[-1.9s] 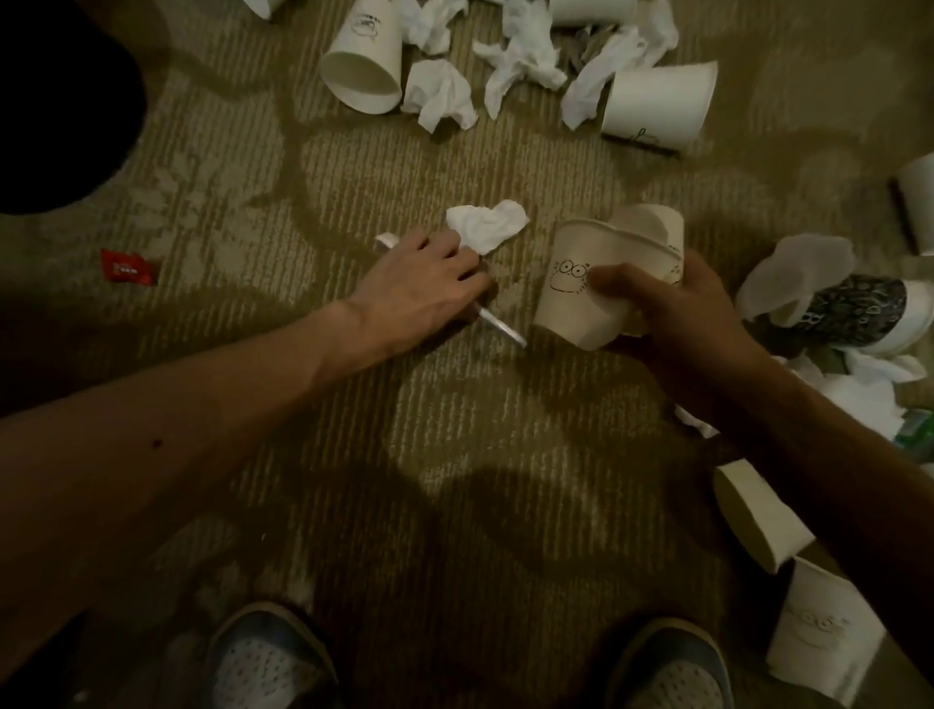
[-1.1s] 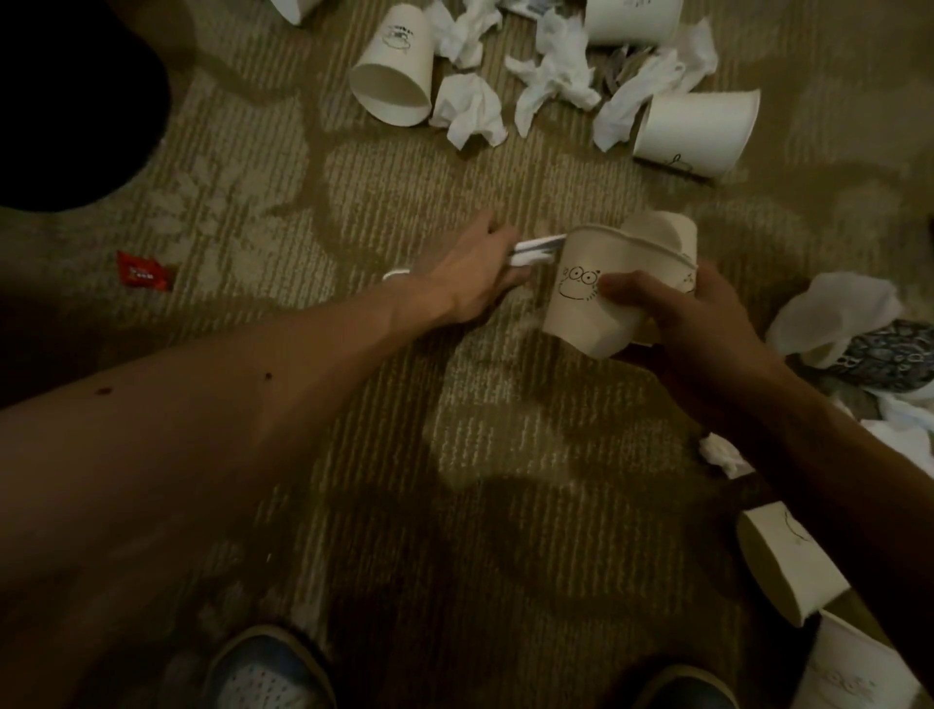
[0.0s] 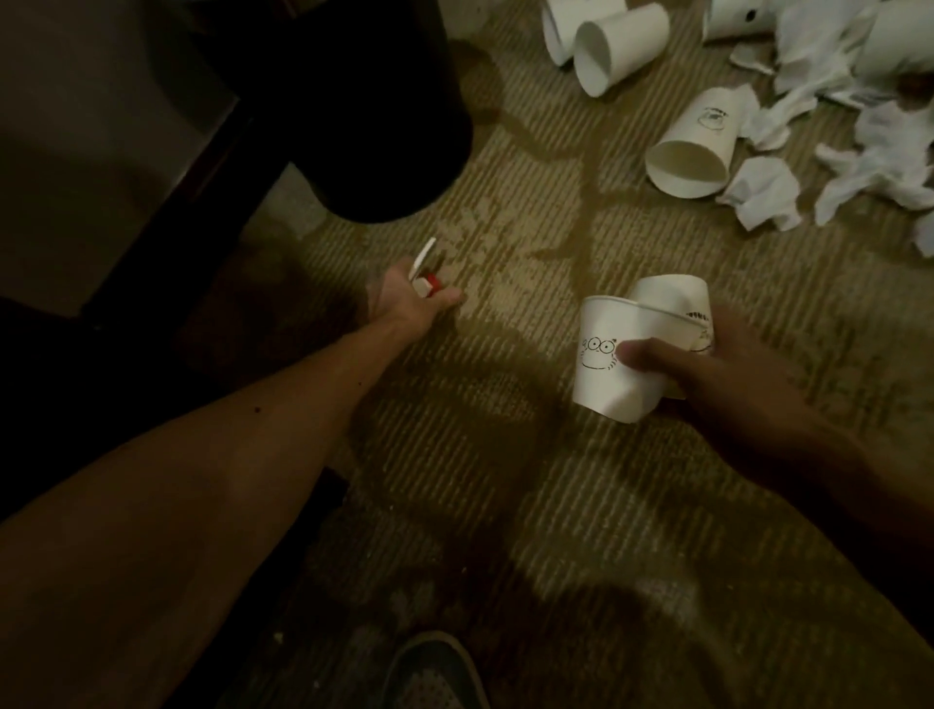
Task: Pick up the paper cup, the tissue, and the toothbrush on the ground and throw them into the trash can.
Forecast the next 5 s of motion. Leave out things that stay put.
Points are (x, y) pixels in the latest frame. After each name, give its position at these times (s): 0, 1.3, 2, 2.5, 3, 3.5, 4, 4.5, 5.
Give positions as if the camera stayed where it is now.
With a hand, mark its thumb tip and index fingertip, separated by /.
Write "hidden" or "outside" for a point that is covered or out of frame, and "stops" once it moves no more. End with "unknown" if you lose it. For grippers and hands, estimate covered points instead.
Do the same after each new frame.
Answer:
bunch of two squashed paper cups: (639, 346) outside outside outside hidden hidden hidden hidden hidden
white toothbrush: (420, 262) outside outside hidden hidden hidden hidden hidden hidden
red wrapper: (432, 284) outside outside hidden hidden hidden hidden hidden hidden
left hand: (456, 284)/(415, 261) outside outside outside (876, 448)/(829, 419) outside outside outside outside
right hand: (619, 348)/(642, 302) outside outside outside outside outside outside outside outside

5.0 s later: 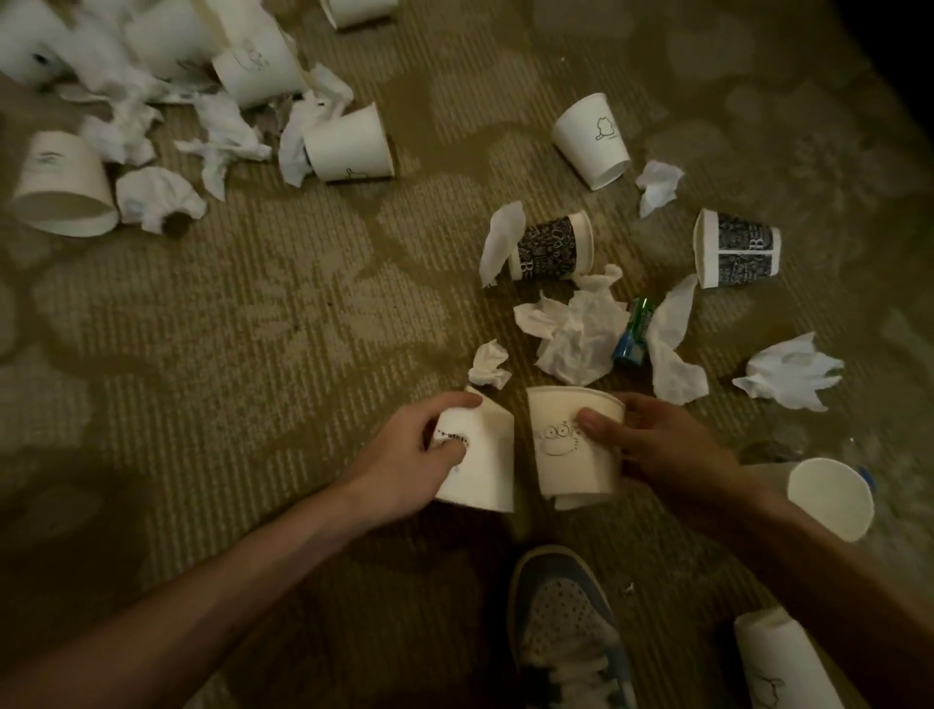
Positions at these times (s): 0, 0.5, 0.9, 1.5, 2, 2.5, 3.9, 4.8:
flattened white paper cup: (476, 455) (428, 388) (427, 426) (415, 412) (393, 406) (342, 418) (377, 415) (368, 424)
squashed paper cup with cartoon face: (575, 444) (459, 445) (440, 471) (442, 427) (419, 418) (368, 406) (409, 406) (401, 414)
large crumpled tissue: (576, 335) (576, 335) (576, 335) (553, 317) (554, 338) hidden hidden hidden
small tissue wad: (489, 364) (489, 364) (489, 364) (489, 364) (489, 364) (469, 385) hidden hidden
green and blue wrapper: (633, 332) (633, 332) (633, 332) (633, 332) (633, 332) (633, 332) (625, 329) (608, 324)
long white tissue: (673, 344) (673, 344) (673, 344) (673, 344) (673, 344) (673, 344) (655, 307) (623, 305)
small twisted tissue scrap: (600, 278) (600, 278) (600, 278) (600, 278) (600, 278) (600, 278) (600, 278) (583, 340)
left hand: (462, 436)/(486, 392) (472, 402)/(440, 365) (478, 465)/(446, 397) (466, 419)/(431, 366) (442, 408)/(409, 364) (388, 392)/(361, 355) (424, 392)/(400, 359) (418, 395)/(390, 363)
right hand: (584, 419)/(580, 401) (471, 416)/(482, 387) (478, 422)/(467, 426) (524, 328)/(547, 285) (551, 344)/(547, 343) (463, 401)/(491, 380) (613, 349)/(648, 308) (582, 358)/(597, 342)

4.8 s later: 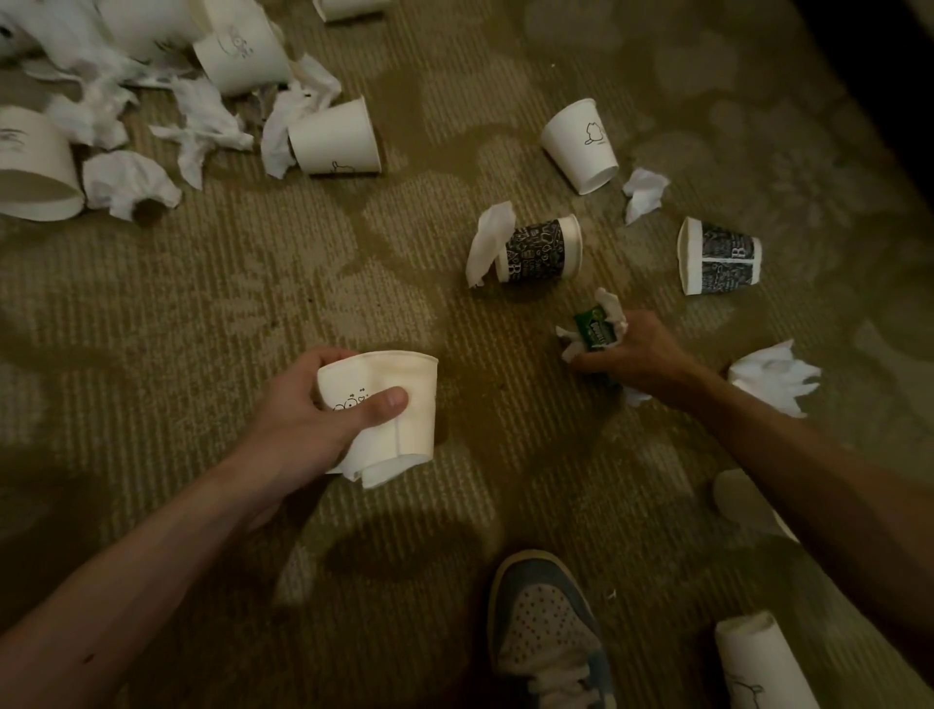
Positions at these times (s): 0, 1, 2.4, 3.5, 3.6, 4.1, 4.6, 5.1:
squashed paper cup with cartoon face: (384, 412) outside outside hidden hidden hidden hidden hidden
green and blue wrapper: (594, 327) (23, 28) outside hidden hidden hidden hidden hidden
long white tissue: (610, 308) (91, 139) outside hidden hidden hidden hidden hidden
crumpled white tissue: (775, 377) (775, 377) (775, 377) (775, 377) (775, 377) (758, 382) (745, 357) (649, 359)
clear plastic wrapper with blue tip: hidden hidden hidden (906, 477) (906, 477) (906, 477) (841, 394) (730, 378)
left hand: (401, 394)/(372, 361) outside unknown
right hand: (568, 361)/(583, 346) outside/(1, 98) outside (568, 423)/(571, 420) (667, 448)/(662, 441) (742, 408)/(754, 359) (740, 373)/(737, 374) (766, 297)/(716, 332)

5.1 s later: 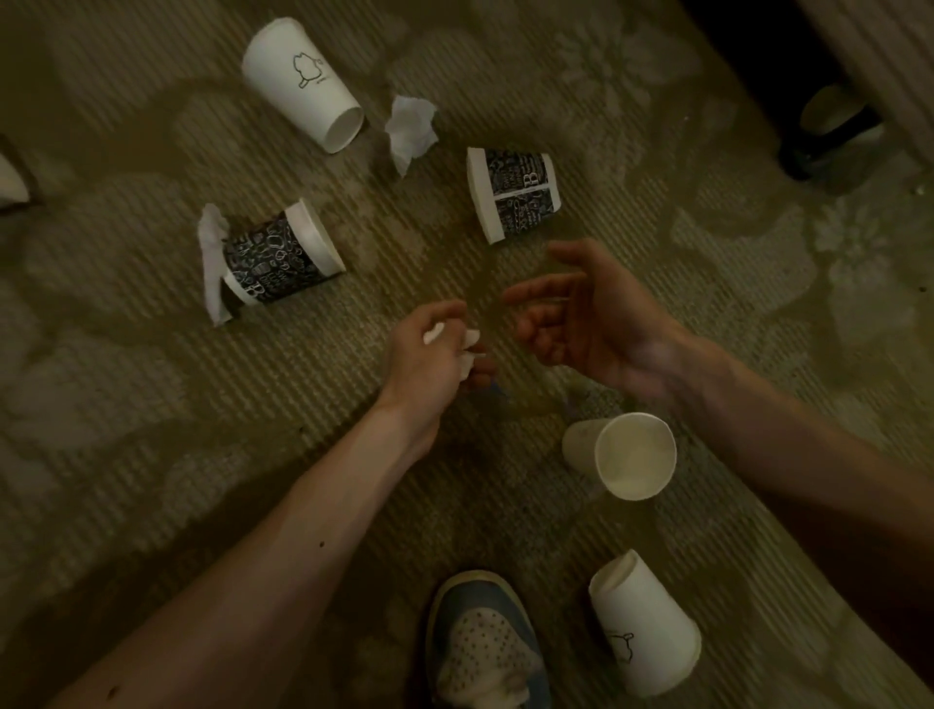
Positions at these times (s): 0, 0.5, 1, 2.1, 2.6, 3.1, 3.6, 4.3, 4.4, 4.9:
crumpled white tissue: (454, 345) (480, 396) (421, 379) (409, 359) (504, 370) (512, 374) (539, 400) (536, 490) (530, 505) (435, 472)
clear plastic wrapper with blue tip: (493, 389) (478, 466) (446, 444) (447, 397) (558, 418) (546, 423) (576, 445) (545, 506) (533, 505) (451, 498)
white paper cup with round print: (623, 453) (623, 453) (623, 453) (623, 453) (623, 453) (625, 454) (591, 413) (571, 502) (561, 516) (489, 465)
white paper cup with pinched base: (645, 624) (645, 624) (645, 624) (645, 624) (645, 624) (645, 624) (645, 624) (645, 624) (645, 624) (563, 511)
left hand: (456, 319)/(473, 309) (455, 288)/(525, 335) (468, 346)/(471, 375) (444, 331)/(471, 330) (533, 352)/(547, 356) (542, 355)/(521, 398) (578, 373)/(540, 395) (612, 548)/(572, 472) (604, 561)/(558, 486) (524, 502)/(480, 424)
right hand: (542, 248)/(501, 304) (533, 222)/(473, 281) (552, 216)/(478, 270) (528, 259)/(471, 297) (603, 323)/(566, 342) (651, 423)/(626, 370) (626, 396)/(592, 394) (662, 455)/(616, 473) (648, 516)/(623, 513) (527, 500)/(560, 414)

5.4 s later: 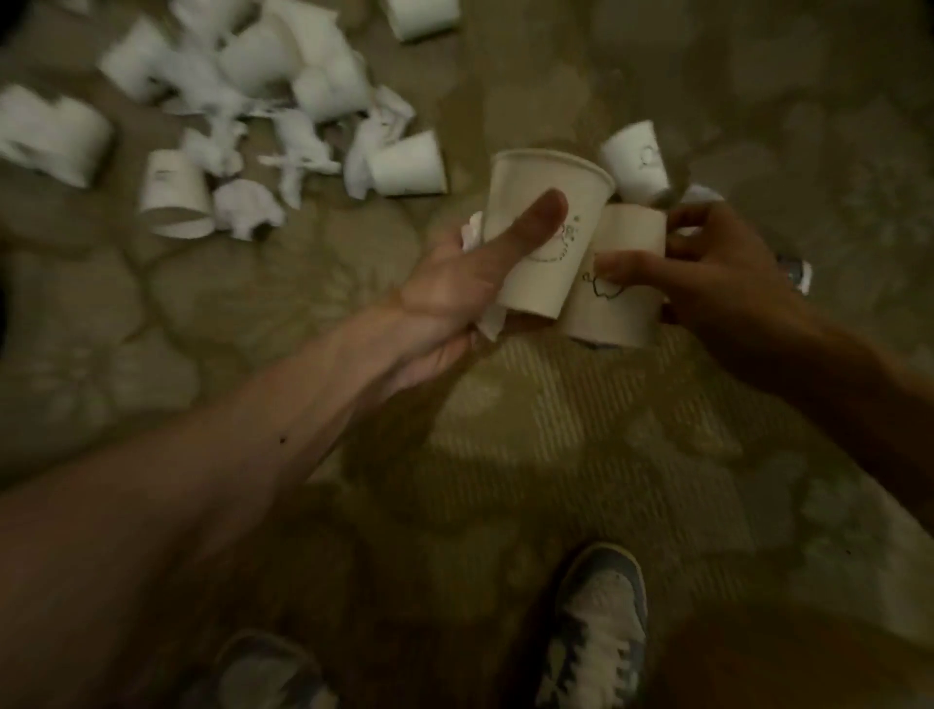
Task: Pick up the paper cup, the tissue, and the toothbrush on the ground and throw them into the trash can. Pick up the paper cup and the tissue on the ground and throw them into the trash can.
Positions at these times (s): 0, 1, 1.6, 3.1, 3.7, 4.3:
crumpled white tissue: (474, 241) hidden outside outside outside hidden
clear plastic wrapper with blue tip: (501, 371) hidden outside hidden outside hidden
white paper cup with round print: (543, 231) hidden outside outside outside hidden
white paper cup with pinched base: (616, 275) hidden outside outside outside hidden

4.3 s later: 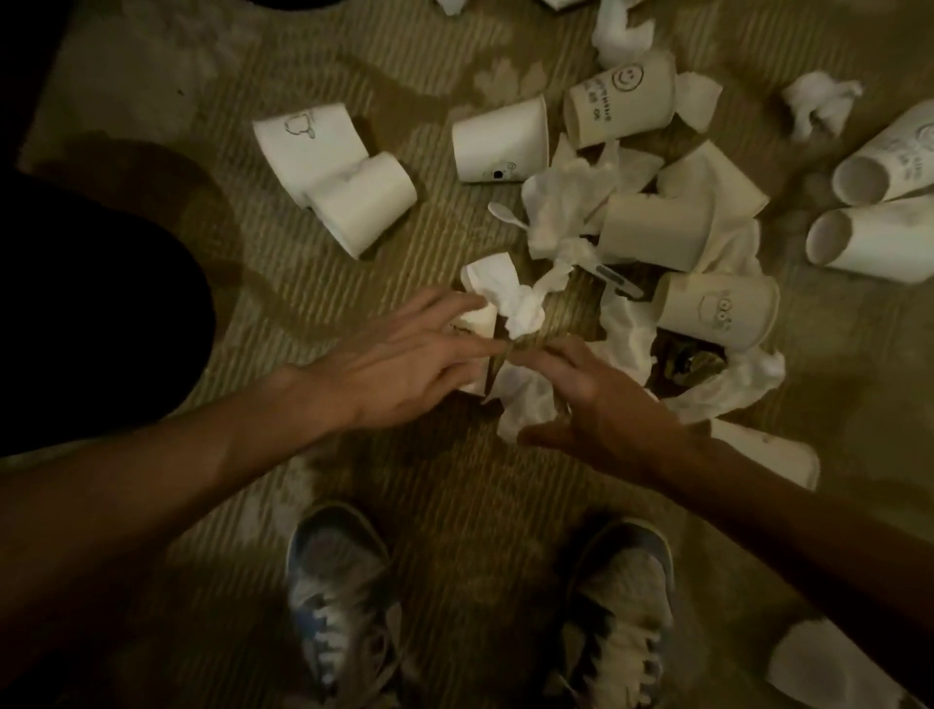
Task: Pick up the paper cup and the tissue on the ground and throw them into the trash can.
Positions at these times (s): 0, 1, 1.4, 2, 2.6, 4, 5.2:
white paper cup with small drawing: (473, 345) (489, 345) (493, 322) (432, 289) (426, 271) (409, 248) (375, 254)
round crumpled tissue: (522, 398) (625, 350) (586, 350) (583, 321) hidden hidden hidden
twisted white tissue: (628, 333) (595, 388) (582, 388) hidden hidden hidden hidden
folded crumpled tissue: (511, 292) (511, 292) (511, 292) (511, 292) (493, 271) (543, 197) (493, 283)
wide crumpled tissue: (574, 194) (574, 194) (574, 194) (574, 194) (574, 194) (585, 169) (526, 221)
white toothbrush with gray grip: (569, 251) (569, 251) (569, 251) (569, 251) (569, 251) (569, 251) (482, 284)
white paper cup with koala drawing: (501, 142) (501, 142) (501, 142) (501, 142) (501, 142) (501, 142) (448, 205)
left hand: (475, 362)/(509, 337) (509, 382)/(501, 335) (515, 348)/(502, 312) (465, 298)/(448, 277) (447, 284)/(438, 257) (425, 247)/(422, 239) (385, 249)/(387, 251)
right hand: (517, 439)/(505, 352) (610, 348)/(603, 331) (553, 391)/(591, 312) (561, 319)/(574, 322) (486, 294)/(519, 255) (534, 216)/(555, 171) (483, 290)/(492, 272)

